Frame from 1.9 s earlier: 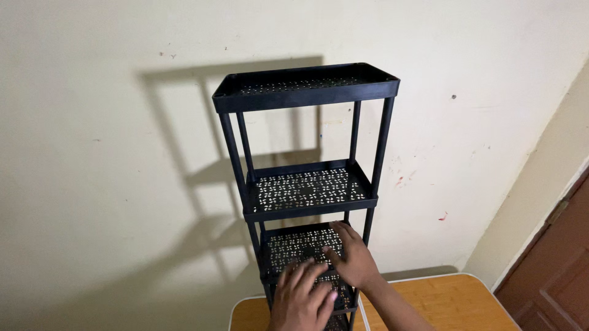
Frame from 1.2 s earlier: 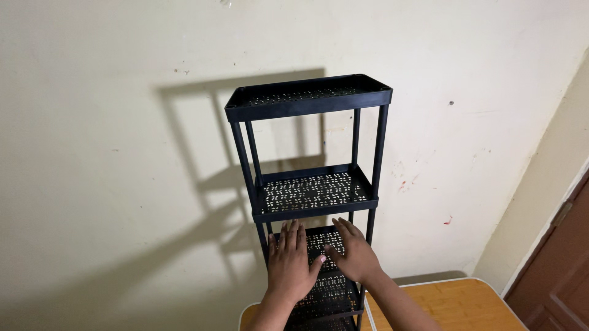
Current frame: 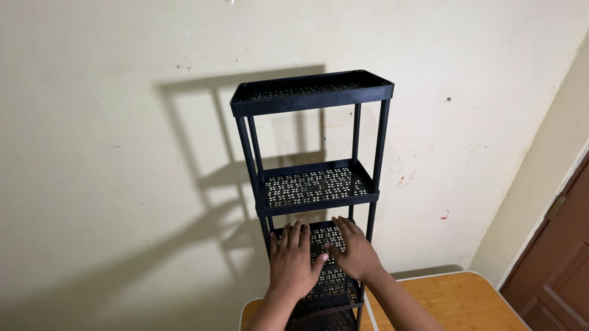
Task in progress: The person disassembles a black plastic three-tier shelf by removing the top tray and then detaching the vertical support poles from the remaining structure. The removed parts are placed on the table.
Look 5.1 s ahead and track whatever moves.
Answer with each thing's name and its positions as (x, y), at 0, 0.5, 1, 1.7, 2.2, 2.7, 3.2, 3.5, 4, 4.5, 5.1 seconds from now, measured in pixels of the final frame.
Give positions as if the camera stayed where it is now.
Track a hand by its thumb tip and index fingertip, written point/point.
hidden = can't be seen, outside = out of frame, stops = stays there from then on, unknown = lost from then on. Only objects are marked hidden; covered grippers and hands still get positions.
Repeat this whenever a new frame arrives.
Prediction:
black plastic tiered shelf: (315, 188) (315, 188) (315, 188) (305, 190) (307, 188) (309, 187) (307, 189) (302, 192) stops
left hand: (326, 255)/(303, 226) (325, 254)/(319, 234) (294, 229)/(288, 210) (254, 202)/(251, 186) (253, 211)/(243, 189) (254, 211)/(242, 189) (253, 212)/(242, 190) (250, 212)/(242, 190) (244, 212)/(239, 191) (247, 199)/(245, 192) (244, 195)/(245, 196)
right hand: (327, 246)/(337, 218) (329, 243)/(336, 215) (345, 223)/(346, 210) (371, 179)/(365, 181) (367, 180)/(362, 186) (370, 182)/(365, 191) (370, 186)/(364, 194) (367, 190)/(363, 197) (365, 196)/(360, 204) (369, 196)/(363, 204) (378, 174)/(363, 179)

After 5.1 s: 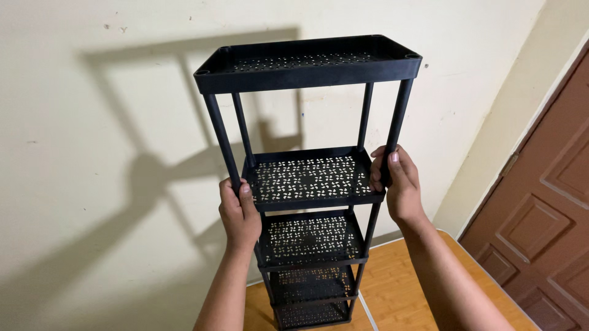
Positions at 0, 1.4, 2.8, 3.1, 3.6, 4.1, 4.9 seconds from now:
black plastic tiered shelf: (309, 180) (313, 184) (315, 188) (317, 187) (322, 186) stops
left hand: (245, 184)/(244, 184) (217, 98)/(232, 111) (212, 97)/(221, 133) (212, 100)/(223, 129) (223, 107)/(178, 97) (346, 98)/(334, 68) (365, 96)/(330, 81)
right hand: (395, 149)/(375, 156) (419, 79)/(400, 101) (422, 75)/(413, 50) (409, 76)/(402, 63) (383, 90)/(405, 59) (395, 88)/(417, 47) (407, 87)/(418, 51)

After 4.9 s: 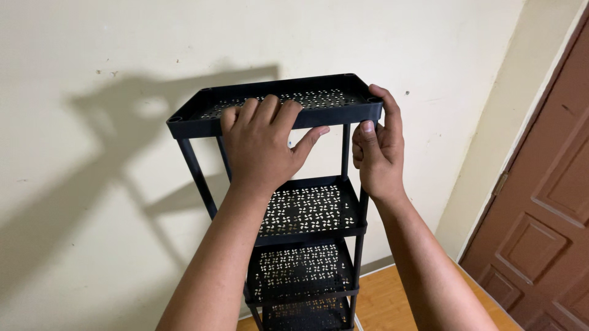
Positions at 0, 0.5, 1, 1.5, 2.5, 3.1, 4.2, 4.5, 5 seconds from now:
left hand: (328, 128)/(295, 115) (327, 130)/(294, 116) (327, 131)/(295, 115) (325, 130)/(293, 115) (325, 130)/(291, 109) (322, 127)/(300, 100) (346, 124)/(322, 106) stops

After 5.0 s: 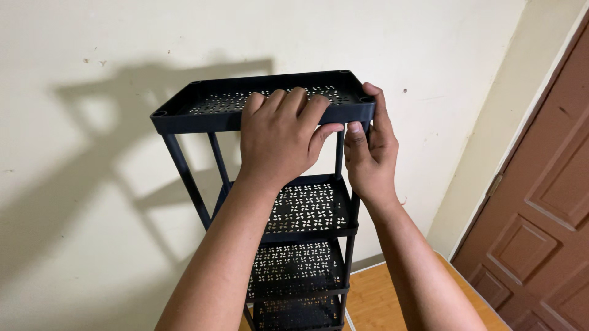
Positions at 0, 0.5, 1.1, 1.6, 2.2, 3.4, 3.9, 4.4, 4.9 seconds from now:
right hand: (352, 120)/(369, 84) (352, 122)/(368, 88) (352, 121)/(366, 91) stops

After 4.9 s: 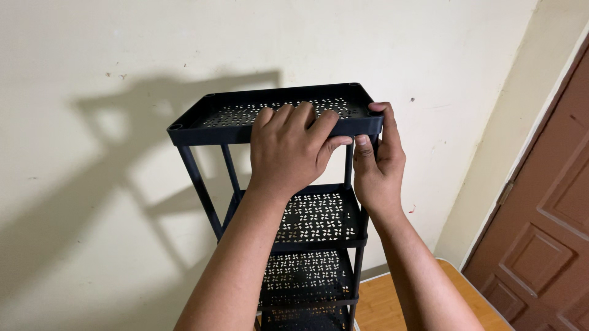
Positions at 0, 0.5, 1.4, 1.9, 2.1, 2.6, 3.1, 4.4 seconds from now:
left hand: (351, 137)/(324, 120) (351, 137)/(324, 120) (352, 137)/(324, 119) (350, 137)/(322, 120) (351, 136)/(321, 121) (349, 134)/(321, 119) (343, 135)/(327, 112) (226, 160)/(226, 127)
right hand: (359, 132)/(372, 105) (360, 132)/(371, 105) (360, 133)/(372, 104) (356, 133)/(378, 95) (356, 132)/(374, 98) (353, 132)/(370, 98) (352, 132)/(372, 96) (391, 92)/(373, 77)

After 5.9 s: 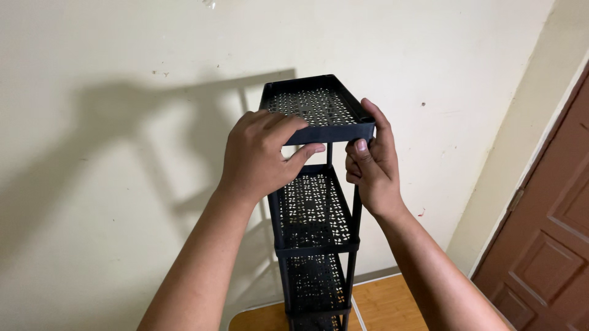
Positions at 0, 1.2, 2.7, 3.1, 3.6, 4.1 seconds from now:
left hand: (322, 147)/(303, 129) (336, 143)/(312, 127) stops

